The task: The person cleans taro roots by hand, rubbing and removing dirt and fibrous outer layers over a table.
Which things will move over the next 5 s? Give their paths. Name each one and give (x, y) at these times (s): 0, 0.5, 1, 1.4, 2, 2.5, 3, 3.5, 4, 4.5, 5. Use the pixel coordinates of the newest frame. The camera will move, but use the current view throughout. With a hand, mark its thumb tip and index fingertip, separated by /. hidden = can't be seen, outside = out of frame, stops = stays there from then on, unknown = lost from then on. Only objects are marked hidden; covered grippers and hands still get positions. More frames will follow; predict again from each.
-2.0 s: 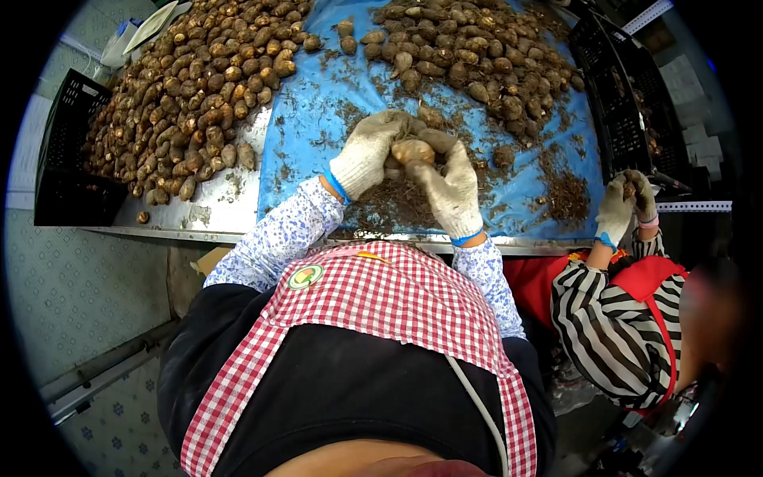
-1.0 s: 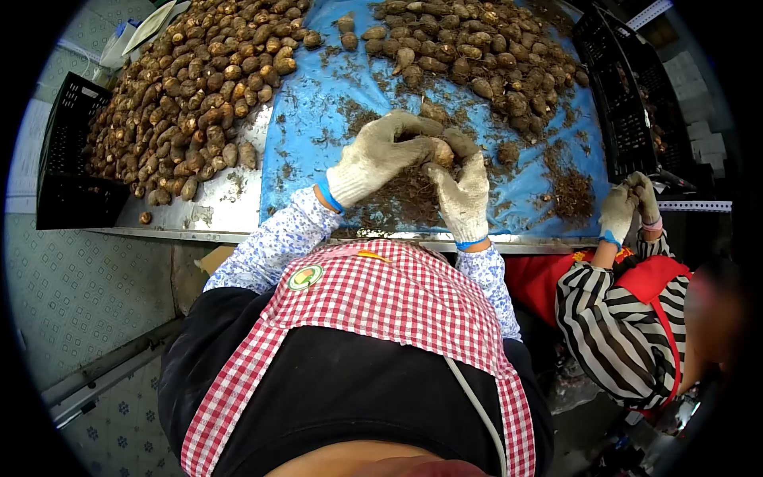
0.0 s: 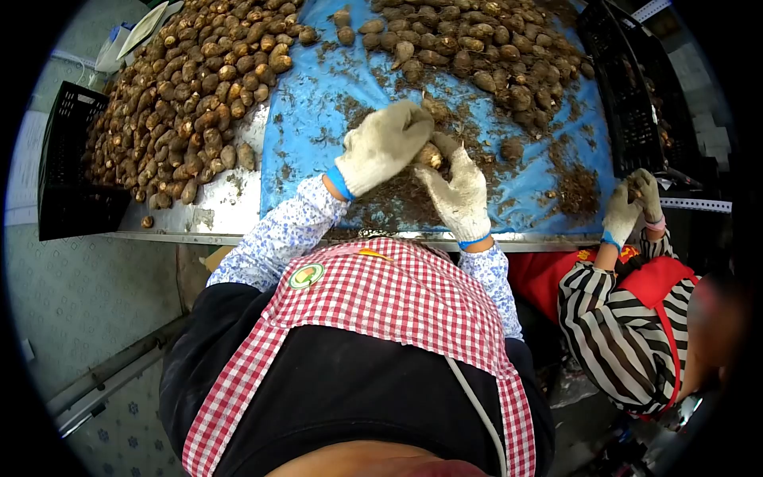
oval brown taro root: (429, 155) (434, 155) (437, 144) (435, 148) (422, 147) (357, 121) (270, 133) hidden hidden hidden hidden
tapered brown taro root: (484, 81) (484, 81) (484, 81) (484, 81) (484, 81) (484, 81) (471, 91) (456, 102) (434, 128) (421, 120) (414, 134)
left hand: (423, 129)/(420, 126) (430, 149)/(433, 131) (407, 114)/(412, 117) (405, 114)/(408, 121) (393, 110)/(400, 112) (340, 106)/(365, 107) (254, 125)/(266, 123) (198, 77)/(197, 69) (418, 141)/(437, 100) (409, 90)/(430, 101) (394, 102)/(414, 111)
right hand: (420, 168)/(433, 137) (420, 165)/(432, 135) (432, 159)/(450, 129) (428, 164)/(451, 131) (416, 162)/(433, 128) (453, 150)/(452, 131) (463, 86)/(475, 74) (450, 107)/(461, 94) (431, 131)/(442, 105) (442, 129)/(432, 121) (418, 147)/(426, 151)

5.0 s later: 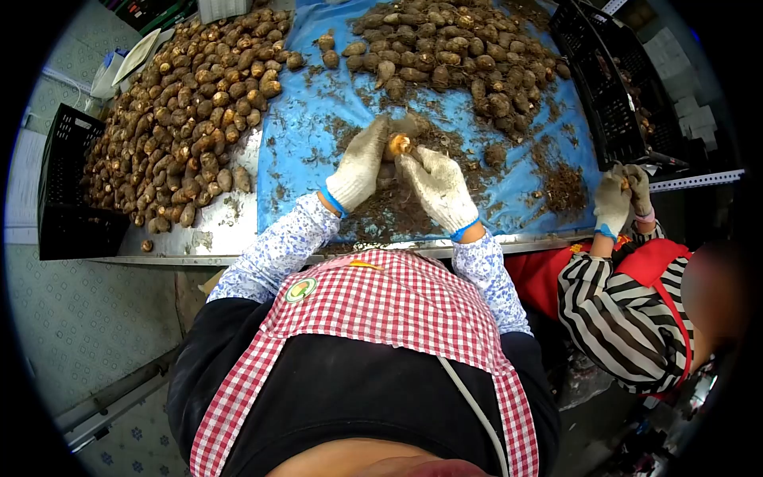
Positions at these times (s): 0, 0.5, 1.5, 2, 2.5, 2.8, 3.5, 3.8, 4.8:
tapered brown taro root: (397, 145) (403, 144) (396, 138) (415, 156) (413, 153) (412, 151) (423, 156) (412, 155) (407, 162)
left hand: (377, 118)/(397, 125) (381, 126)/(407, 128) (370, 131)/(398, 132) (385, 147)/(409, 137) (396, 149)/(407, 138) (404, 146)/(407, 135) (414, 155)/(414, 140) (389, 129)/(401, 129) (395, 153)/(394, 145)
right hand: (402, 157)/(410, 161) (422, 152)/(428, 124) (429, 149)/(427, 134) (429, 142)/(422, 142) (430, 139)/(429, 137) (442, 146)/(423, 140) (415, 178)/(432, 143) (408, 181)/(426, 143) (407, 178)/(422, 142)

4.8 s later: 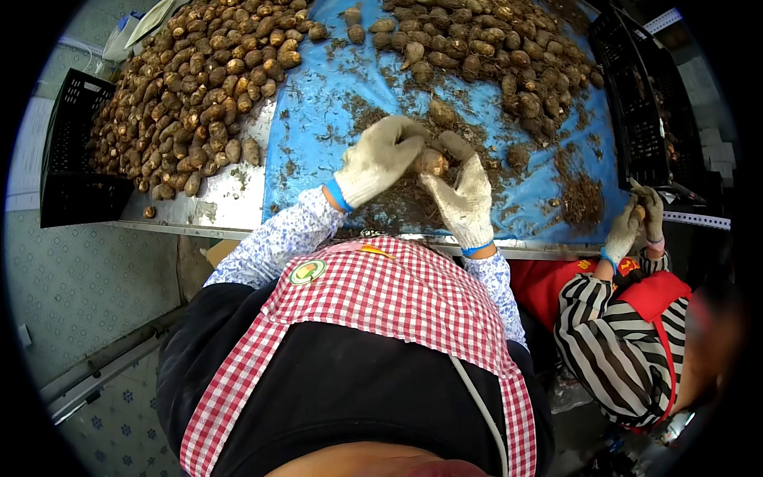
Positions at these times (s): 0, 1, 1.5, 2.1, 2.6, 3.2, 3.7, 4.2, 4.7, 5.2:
tapered brown taro root: (430, 162) (433, 162) (440, 162) (418, 159) (219, 98) hidden hidden hidden hidden hidden
hairy brown taro root: (441, 112) (441, 112) (441, 112) (441, 112) (437, 112) (447, 124) (459, 139) (430, 145) (425, 156) (402, 131)
left hand: (417, 144)/(416, 135) (394, 127)/(398, 123) (431, 144)/(433, 141) (417, 141)/(427, 143) (203, 107)/(213, 103) (425, 124)/(433, 111) (439, 124)/(446, 115) (408, 135)/(421, 120) (403, 131)/(440, 143) (383, 123)/(411, 126)
right hand: (426, 174)/(447, 137) (422, 181)/(443, 136) (425, 176)/(447, 141) (419, 172)/(429, 141) (437, 128)/(452, 110) (438, 132)/(438, 101) (442, 136)/(440, 125) (420, 165)/(443, 164) (419, 168)/(426, 139) (417, 191)/(425, 190)

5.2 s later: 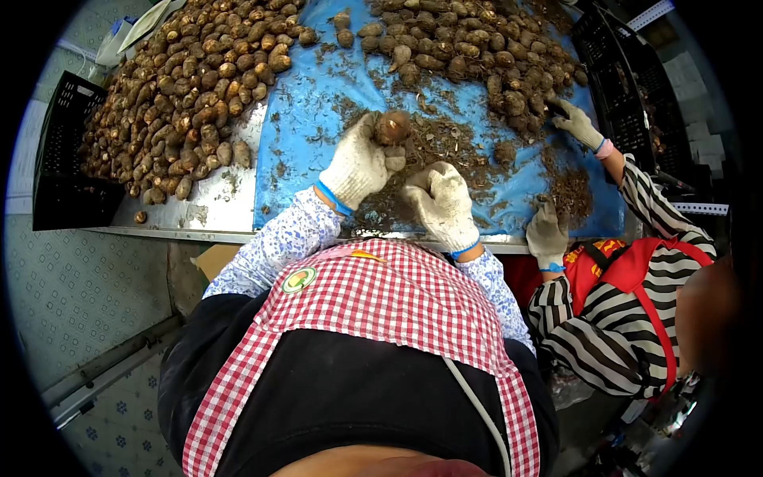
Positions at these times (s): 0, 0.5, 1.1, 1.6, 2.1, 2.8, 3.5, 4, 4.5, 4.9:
hairy brown taro root: (392, 128) (407, 133) (407, 141) (417, 144) (408, 148) (441, 173) (474, 161) (464, 154) (466, 155) (433, 153)
left hand: (374, 120)/(401, 122) (391, 137)/(412, 128) (386, 120)/(414, 139) (405, 142)/(426, 143) (397, 145)/(415, 135) (418, 150)/(451, 160) (461, 164)/(468, 140) (444, 138)/(448, 128) (453, 166)/(457, 137) (413, 147)/(425, 143)
right hand: (408, 184)/(416, 183) (414, 148)/(423, 159) (425, 145)/(428, 151) (412, 158)/(421, 168) (425, 162)/(435, 162) (457, 171)/(463, 157) (463, 173)/(473, 150) (453, 173)/(462, 135) (472, 151)/(475, 142) (455, 163)/(456, 137)

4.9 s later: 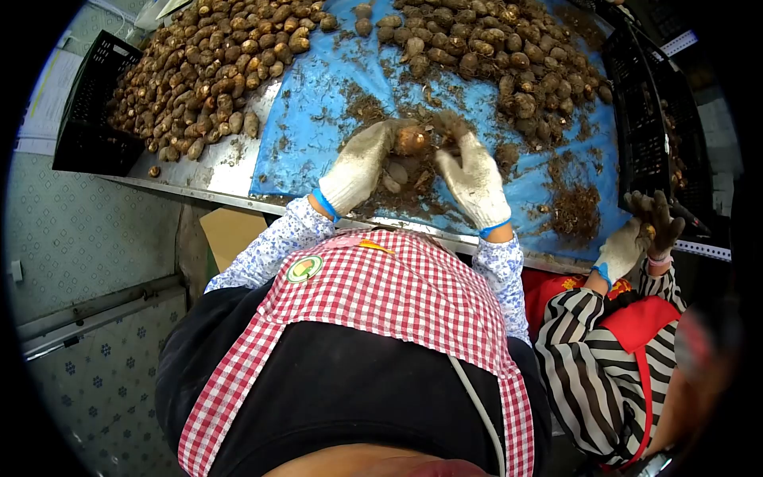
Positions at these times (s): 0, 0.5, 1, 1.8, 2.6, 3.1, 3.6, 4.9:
hairy brown taro root: (410, 140) (396, 153) (397, 148) (404, 147) (414, 147) (418, 146) (427, 145) (391, 140)
left hand: (392, 132)/(409, 130) (384, 154)/(388, 135) (368, 132)/(372, 136) (367, 124)/(369, 120) (376, 141)/(375, 138) (376, 136)/(379, 137) (387, 141)/(387, 129) (374, 152)/(395, 125)
right hand: (435, 153)/(441, 127) (391, 168)/(402, 134) (395, 167)/(414, 130) (401, 164)/(426, 130) (404, 166)/(434, 137) (415, 160)/(444, 132) (448, 156)/(439, 141) (405, 152)/(411, 142)

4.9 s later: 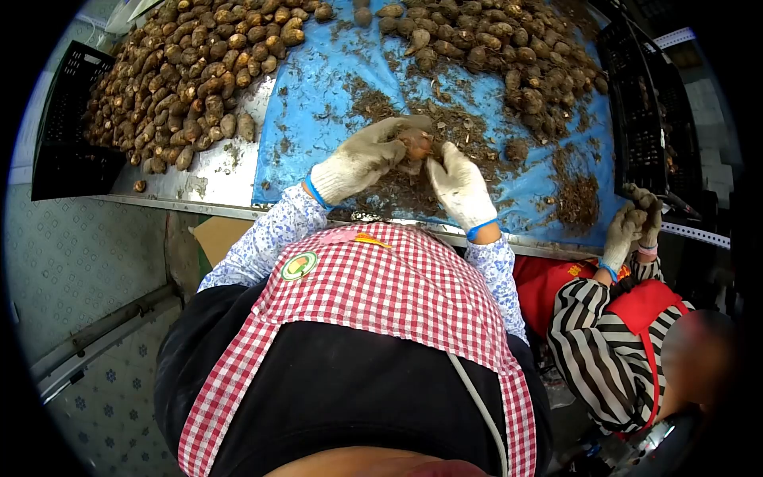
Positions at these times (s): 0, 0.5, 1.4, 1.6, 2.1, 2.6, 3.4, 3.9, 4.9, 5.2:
hairy brown taro root: (416, 144) (408, 145) (413, 132) (414, 134) (414, 137) (405, 122) (392, 118) (403, 128) (391, 119) (389, 120)
left hand: (405, 159)/(420, 128) (397, 164)/(417, 125) (397, 145)/(406, 106) (399, 145)/(419, 114) (395, 134)/(413, 112) (380, 126)/(406, 113) (374, 122)/(394, 115) (384, 129)/(406, 121) (367, 114)/(402, 107) (370, 115)/(397, 105)
right hand: (430, 155)/(434, 144) (434, 148)/(441, 136) (430, 144)/(447, 150) (419, 145)/(426, 148) (446, 132)/(447, 115) (438, 137)/(446, 143) (397, 174)/(403, 178) (406, 142)/(418, 146) (421, 147)/(429, 145) (415, 148)/(425, 139)

